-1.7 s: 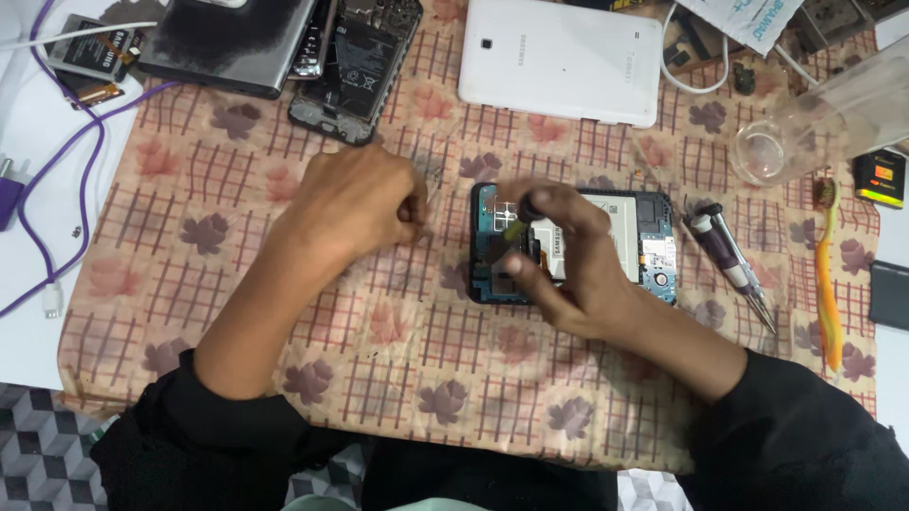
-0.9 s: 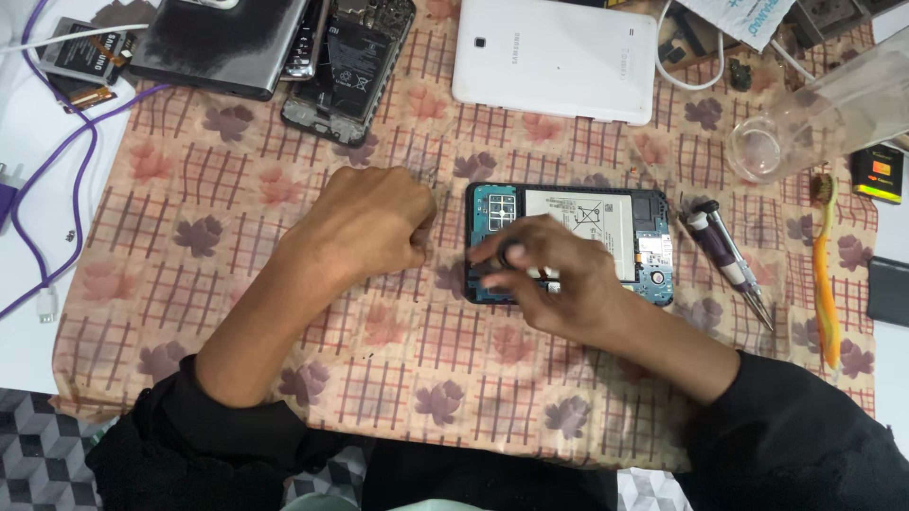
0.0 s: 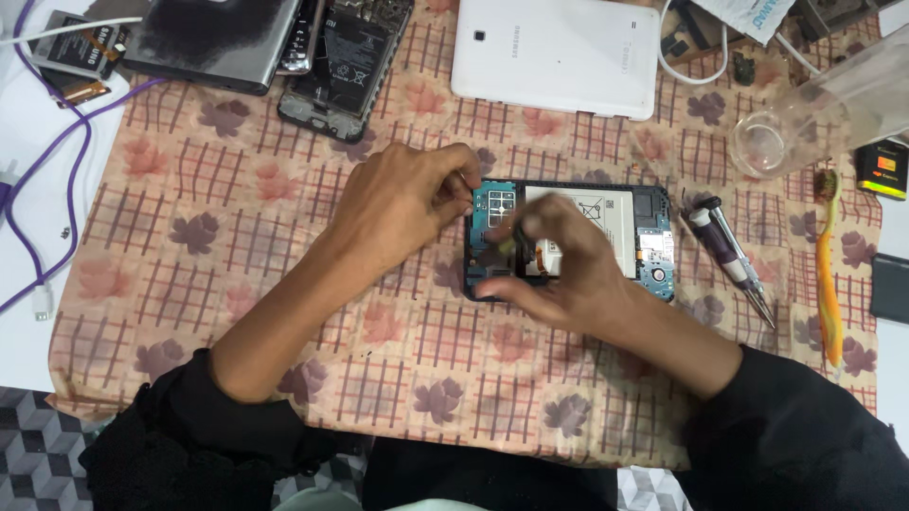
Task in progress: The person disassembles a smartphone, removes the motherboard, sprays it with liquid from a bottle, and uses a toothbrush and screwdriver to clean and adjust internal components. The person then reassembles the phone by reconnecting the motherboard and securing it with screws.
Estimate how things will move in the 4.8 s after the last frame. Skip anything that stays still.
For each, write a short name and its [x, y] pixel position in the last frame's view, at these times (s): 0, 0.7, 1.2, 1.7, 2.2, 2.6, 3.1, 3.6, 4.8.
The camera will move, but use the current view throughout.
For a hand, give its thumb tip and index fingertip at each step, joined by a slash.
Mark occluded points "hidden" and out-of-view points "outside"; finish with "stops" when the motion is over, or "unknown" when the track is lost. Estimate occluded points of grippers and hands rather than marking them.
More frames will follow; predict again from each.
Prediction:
green and black precision screwdriver: [504, 247] [495, 243] [541, 232] [628, 182] [637, 192] [660, 198] [795, 214] [675, 276] [758, 270]
left hand: [458, 198]/[470, 185] [452, 193]/[468, 179] [466, 195]/[478, 181] [506, 218]/[518, 178] [511, 225]/[526, 186] [532, 235]/[545, 135] [494, 212]/[506, 151] [536, 315]/[543, 301] [545, 290]/[542, 287]
right hand: [487, 275]/[528, 215] [484, 263]/[514, 212] [505, 252]/[579, 197] [573, 207]/[712, 146] [577, 209]/[717, 168] [607, 210]/[746, 177] [750, 233]/[886, 184] [634, 293]/[752, 250] [714, 277]/[822, 258]

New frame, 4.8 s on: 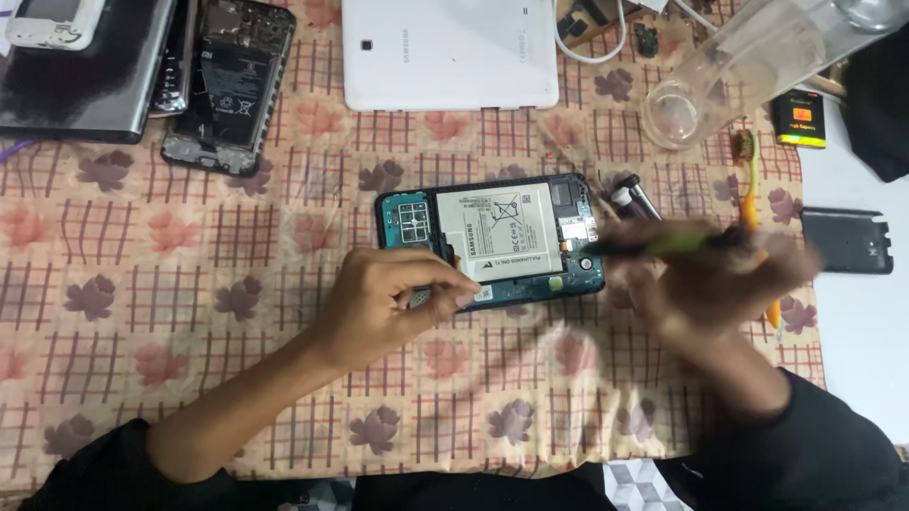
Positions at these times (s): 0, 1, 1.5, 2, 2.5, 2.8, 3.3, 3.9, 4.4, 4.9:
green and black precision screwdriver: [660, 246] [676, 185] [672, 238] [616, 303] [660, 283] [715, 206] [723, 209] [681, 207] [674, 219] [673, 215]
left hand: [466, 295]/[466, 292] [451, 281]/[449, 280] [477, 304]/[480, 286] [478, 321]/[483, 309] [485, 325]/[480, 291] [478, 301]/[466, 258] [567, 368]/[586, 257] [569, 361]/[580, 255] stops
right hand: [625, 257]/[714, 226] [648, 192]/[734, 150] [634, 242]/[772, 198] [584, 316]/[685, 275] [647, 305]/[726, 268] [685, 210]/[797, 170] [686, 216]/[810, 187] [649, 224]/[742, 176] [646, 231]/[731, 192] [645, 228]/[738, 187]

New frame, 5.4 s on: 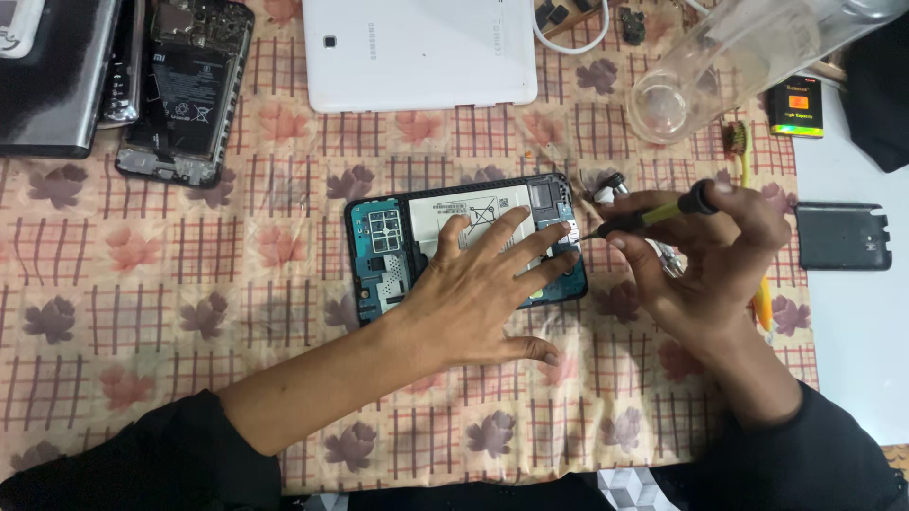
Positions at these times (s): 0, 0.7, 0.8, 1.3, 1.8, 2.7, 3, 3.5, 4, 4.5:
right hand: [622, 235]/[703, 191] [602, 250]/[696, 192] [611, 242]/[699, 195] [608, 258]/[736, 207] [617, 235]/[684, 191] [615, 247]/[722, 191] [600, 237]/[703, 202] [610, 225]/[700, 185] [605, 230]/[725, 194] [620, 229]/[692, 185]

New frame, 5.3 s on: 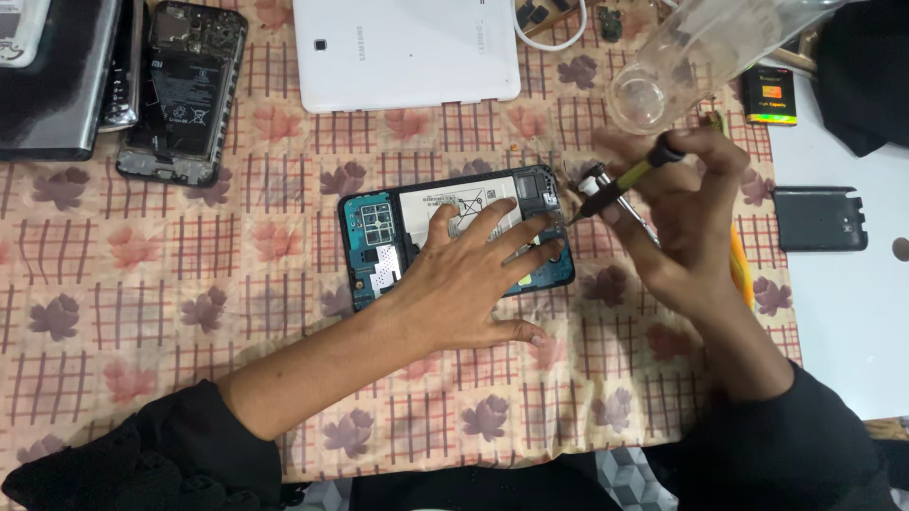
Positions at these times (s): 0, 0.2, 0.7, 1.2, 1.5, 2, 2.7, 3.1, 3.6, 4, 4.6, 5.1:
green and black precision screwdriver: [622, 183] [616, 192] [613, 188] [615, 193] [660, 180] [625, 196] [352, 238] [341, 223] [350, 269] [349, 275] [347, 278] [341, 286]
left hand: [535, 345]/[548, 249] [535, 345]/[553, 245] [533, 342]/[548, 245] [533, 344]/[551, 245] [532, 336]/[551, 246] [449, 247]/[475, 172] [356, 263]/[376, 196] [346, 256]/[370, 203] [351, 313]/[377, 192] stops
right hand: [602, 199]/[663, 136] [588, 210]/[672, 152] [601, 207]/[666, 169] [592, 223]/[662, 175] [612, 196]/[715, 138] [602, 211]/[683, 160] [359, 257]/[355, 192] [350, 243]/[344, 176] [365, 290]/[351, 236] [364, 291]/[344, 245] [361, 295]/[333, 246] [358, 303]/[323, 271]

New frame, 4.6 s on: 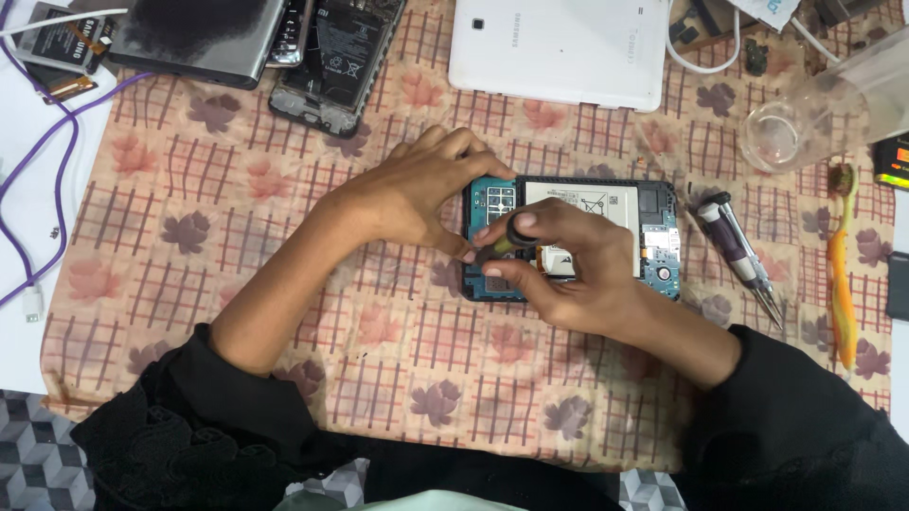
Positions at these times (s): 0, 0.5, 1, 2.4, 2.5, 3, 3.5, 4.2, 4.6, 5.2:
left hand: [460, 276]/[505, 174] [458, 276]/[504, 174] [460, 277]/[504, 176] [452, 282]/[502, 178] [455, 282]/[504, 176] [447, 283]/[506, 176] [448, 281]/[505, 179] [446, 283]/[500, 183] [448, 286]/[504, 175] [441, 282]/[503, 176]
right hand: [497, 266]/[513, 213] [496, 273]/[503, 233] [490, 274]/[514, 241] [484, 267]/[513, 218] [491, 257]/[514, 212] [514, 252]/[527, 210] [492, 263]/[516, 221] [502, 258]/[524, 219] [513, 262]/[530, 222] [508, 255]/[519, 234]

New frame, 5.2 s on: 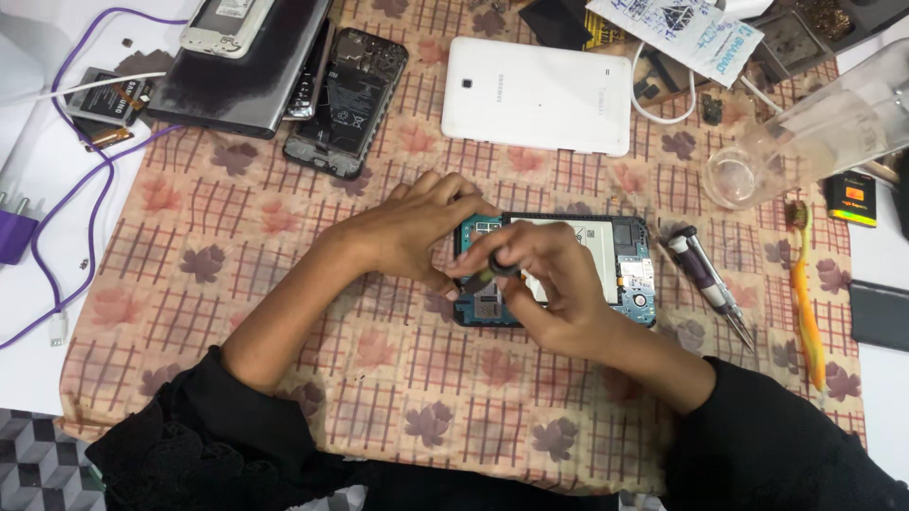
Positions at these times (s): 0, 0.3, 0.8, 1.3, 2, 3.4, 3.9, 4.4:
green and black precision screwdriver: [486, 275] [480, 273] [476, 278] [475, 277] [475, 276] [762, 252] [727, 262] [681, 285]
left hand: [435, 310]/[491, 214] [437, 309]/[494, 215] [439, 312]/[493, 213] [439, 311]/[493, 212] [441, 312]/[491, 213] [430, 264]/[482, 248] [423, 312]/[468, 279] [439, 289]/[466, 264]
right hand: [493, 278]/[499, 256] [479, 289]/[491, 251] [466, 299]/[482, 261] [483, 292]/[487, 263] [476, 308]/[488, 260] [738, 265]/[842, 228] [704, 277]/[787, 240] [662, 303]/[719, 266]

